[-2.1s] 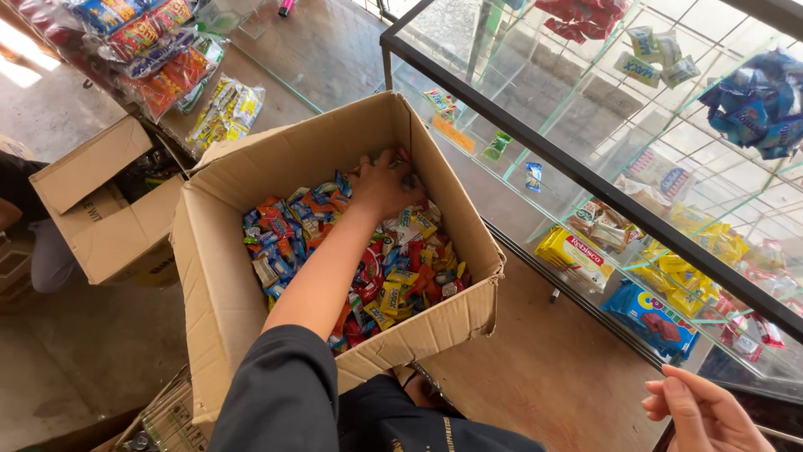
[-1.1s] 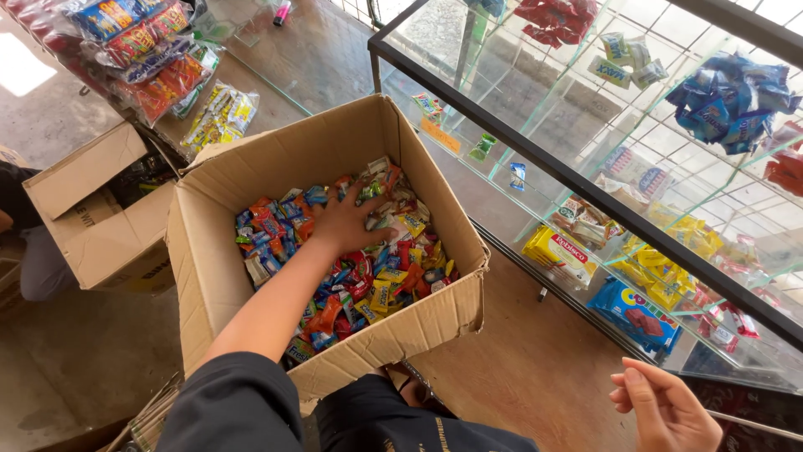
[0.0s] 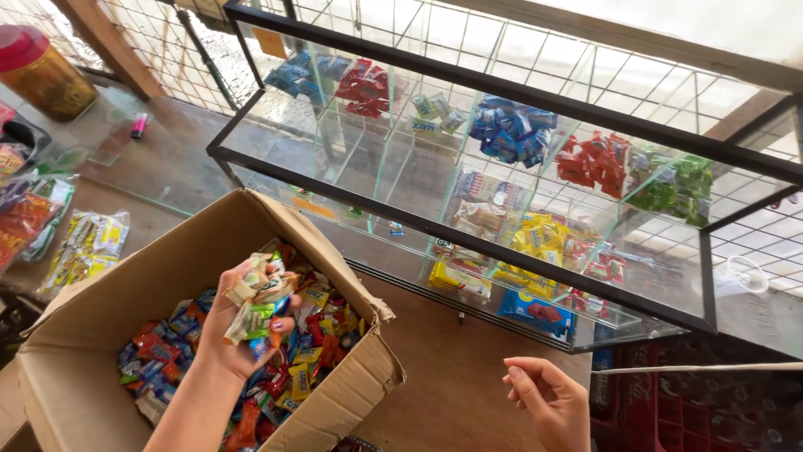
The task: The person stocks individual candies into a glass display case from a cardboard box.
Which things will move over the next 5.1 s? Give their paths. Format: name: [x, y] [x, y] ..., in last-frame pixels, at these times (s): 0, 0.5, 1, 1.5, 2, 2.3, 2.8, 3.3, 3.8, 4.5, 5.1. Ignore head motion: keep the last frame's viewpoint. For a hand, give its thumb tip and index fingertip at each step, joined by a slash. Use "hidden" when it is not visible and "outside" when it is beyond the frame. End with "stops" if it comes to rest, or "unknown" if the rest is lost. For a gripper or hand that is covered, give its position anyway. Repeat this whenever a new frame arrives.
handful of assorted wrapped candies: [260, 301] [411, 319] [489, 338] [471, 341] [457, 331] [451, 331] [450, 335] [449, 347] [452, 339] stops
beige and brown wrapped candy: hidden hidden hidden [494, 341] [507, 310] hidden hidden hidden hidden hidden hidden
beige and brown wrapped candy: hidden hidden hidden hidden hidden hidden [465, 305] [463, 317] [480, 282] hidden hidden
light green wrapped candy: hidden hidden [475, 355] [461, 356] [447, 346] [444, 348] [445, 350] [451, 355] [445, 355] stops
left hand: [245, 261]/[269, 268] [407, 269]/[435, 289] [498, 294]/[517, 320] [482, 299]/[498, 325] [459, 288]/[476, 308] [456, 290]/[471, 309] [456, 295]/[470, 314] [459, 298]/[476, 316] [459, 301]/[471, 322] [458, 303]/[470, 325] [455, 300]/[473, 315]
right hand: [517, 372]/[509, 362] [524, 369]/[516, 358] [546, 366]/[544, 345] [510, 359]/[508, 345] [533, 318]/[531, 309] [512, 283]/[511, 272] [477, 302]/[469, 290] [441, 316]/[438, 301] [497, 300]/[493, 289] [491, 280]/[490, 270] [418, 357]/[410, 337]

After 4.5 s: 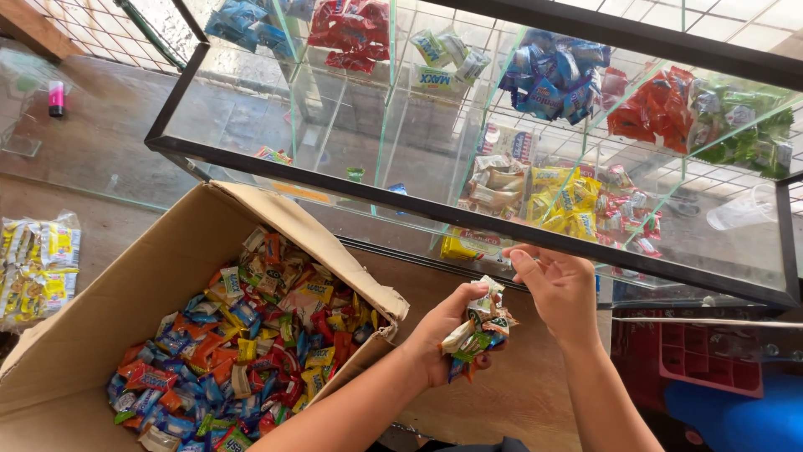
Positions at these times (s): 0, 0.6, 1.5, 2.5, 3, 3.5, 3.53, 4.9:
handful of assorted wrapped candies: [478, 328] [475, 326] [479, 333] [472, 330] [483, 331] [505, 324] [511, 323] [555, 321]
light green wrapped candy: [473, 345] [471, 344] [467, 343] [545, 306] [596, 281] hidden hidden hidden
left hand: [481, 284]/[496, 307] [477, 282]/[499, 296] [482, 289]/[497, 312] [482, 287]/[497, 312] [484, 288]/[502, 311] [499, 294]/[516, 309] [504, 293]/[521, 309] [567, 277]/[579, 302]
right hand: [518, 255]/[515, 243] [451, 361]/[441, 344] [507, 264]/[509, 239] [474, 356]/[467, 340] [609, 298]/[624, 288] outside outside [605, 331]/[608, 313]

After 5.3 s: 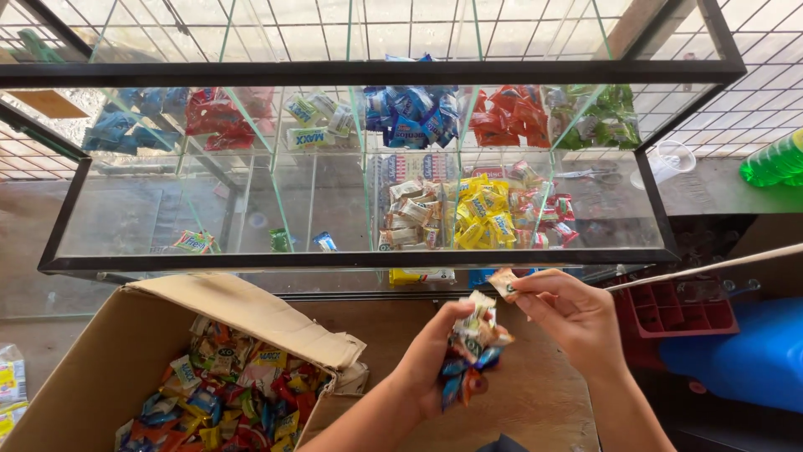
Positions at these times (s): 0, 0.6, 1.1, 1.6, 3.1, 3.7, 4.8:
handful of assorted wrapped candies: [473, 345] [438, 340] [436, 337] [435, 329] [427, 332] [435, 324] [436, 340]
cream wrapped candy: hidden [439, 334] [439, 328] [448, 301] hidden hidden hidden
blue wrapped candy: hidden hidden hidden [447, 336] [441, 324] [415, 33] hidden
left hand: [466, 304]/[490, 323] [432, 298]/[456, 314] [431, 291]/[454, 305] [425, 286]/[448, 300] [425, 282]/[446, 295] [433, 286]/[447, 288] [432, 288]/[449, 286]
right hand: [525, 300]/[518, 287] [457, 284]/[447, 269] [440, 356]/[434, 312] [453, 313]/[454, 289] [447, 328]/[436, 319] [430, 28]/[427, 14] [446, 320]/[421, 294]

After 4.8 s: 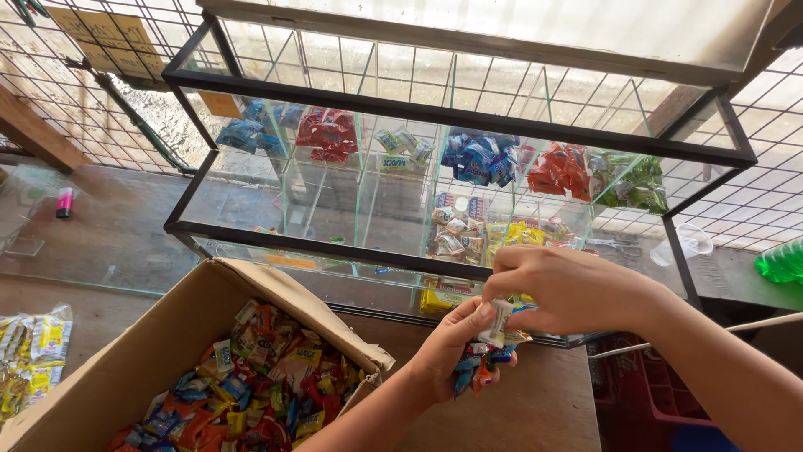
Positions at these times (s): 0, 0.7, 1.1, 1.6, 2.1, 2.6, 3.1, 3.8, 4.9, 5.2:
handful of assorted wrapped candies: [484, 355] [479, 333] [473, 330] [483, 341] [494, 393] [482, 376] [473, 362] [475, 365] [475, 368] [485, 373]
pale yellow Maxx candy: [497, 321] [416, 55] hidden hidden hidden hidden hidden hidden hidden hidden
orange-brown wrapped candy: hidden hidden hidden [492, 312] [522, 371] [530, 308] hidden hidden hidden hidden
small beige wrapped candy: hidden hidden hidden hidden hidden [508, 366] [498, 345] [502, 347] hidden hidden
left hand: [489, 306]/[501, 309] [470, 282]/[487, 297] [468, 280]/[487, 297] [483, 293]/[498, 310] [523, 349]/[532, 363] [495, 331]/[505, 347] [479, 322]/[491, 324] [483, 326]/[498, 327] [483, 330]/[492, 332] [496, 335]/[507, 338]
right hand: [506, 331]/[484, 305] [429, 78]/[440, 76] [411, 82]/[422, 81] [470, 218]/[466, 214] [538, 380]/[526, 352] [552, 313]/[550, 306] [506, 286]/[497, 277] [515, 353]/[512, 346] [514, 309]/[505, 303] [521, 350]/[514, 334]

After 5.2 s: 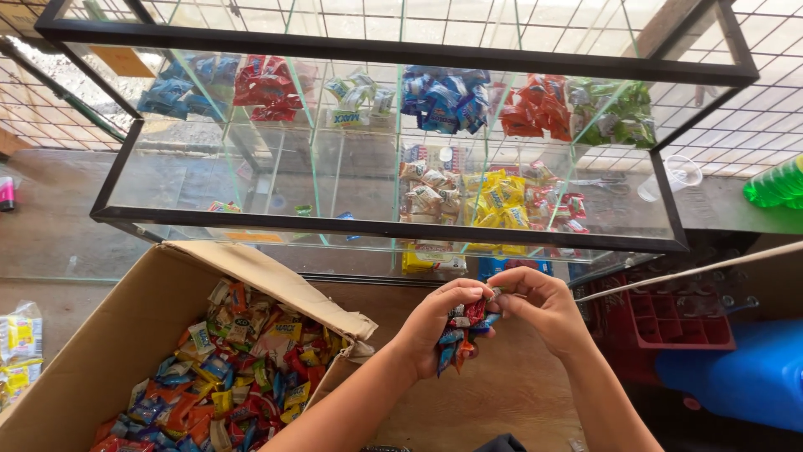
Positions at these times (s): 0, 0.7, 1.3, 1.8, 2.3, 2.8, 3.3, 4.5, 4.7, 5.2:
handful of assorted wrapped candies: [464, 329] [461, 321] [457, 318] [457, 314] [459, 320] [464, 321] [471, 323] [468, 335] stops
green wrapped candy: [493, 301] [617, 189] hidden hidden hidden hidden hidden hidden hidden hidden
red and white wrapped candy: hidden [472, 297] [466, 298] [468, 291] [462, 299] [542, 267] hidden hidden hidden hidden
red and white wrapped candy: hidden hidden hidden hidden hidden hidden [481, 309] [481, 316] [481, 313] [521, 276]
left hand: [473, 289]/[485, 290] [467, 278]/[481, 280] [457, 276]/[478, 278] [455, 274]/[486, 268] [463, 279]/[487, 279] [467, 281]/[492, 281] [471, 297]/[501, 281] [488, 291]/[509, 293] [487, 294]/[512, 295] [487, 293]/[508, 290]
right hand: [501, 300]/[494, 285] [615, 203]/[617, 181] [699, 43]/[687, 50] [657, 113]/[657, 106] [490, 311]/[479, 298] [566, 263]/[562, 253] [598, 252]/[595, 249] [502, 322]/[493, 308] [501, 311]/[497, 305] [544, 279]/[535, 273]

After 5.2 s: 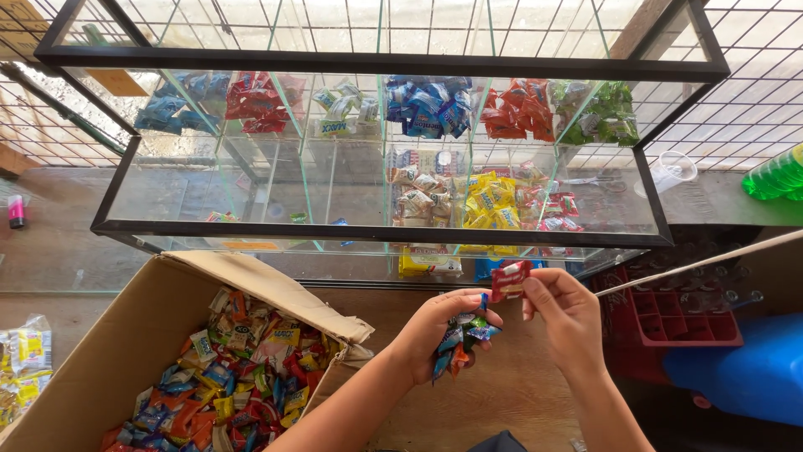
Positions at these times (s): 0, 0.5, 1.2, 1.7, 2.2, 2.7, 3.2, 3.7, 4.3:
handful of assorted wrapped candies: [460, 342] [461, 340] [459, 330] [454, 332] [452, 332] [437, 315] [432, 302] stops
red and white wrapped candy: [509, 280] [570, 259] hidden hidden hidden hidden hidden hidden hidden
blue wrapped candy: hidden hidden [449, 331] [450, 335] [450, 337] [431, 316] [460, 60] hidden hidden
left hand: [474, 298]/[496, 294] [474, 297]/[493, 296] [457, 276]/[489, 291] [451, 269]/[491, 290] [458, 276]/[485, 298] [432, 253]/[469, 267] [413, 258]/[457, 253] [417, 265]/[456, 253] [433, 268]/[459, 252]
right hand: [531, 283]/[523, 277] [588, 263]/[582, 260] [552, 276]/[548, 263] [464, 345]/[453, 320] [454, 351]/[455, 334] [438, 322]/[432, 310] [472, 60]/[480, 60] [459, 36]/[450, 28] [447, 313]/[443, 289]

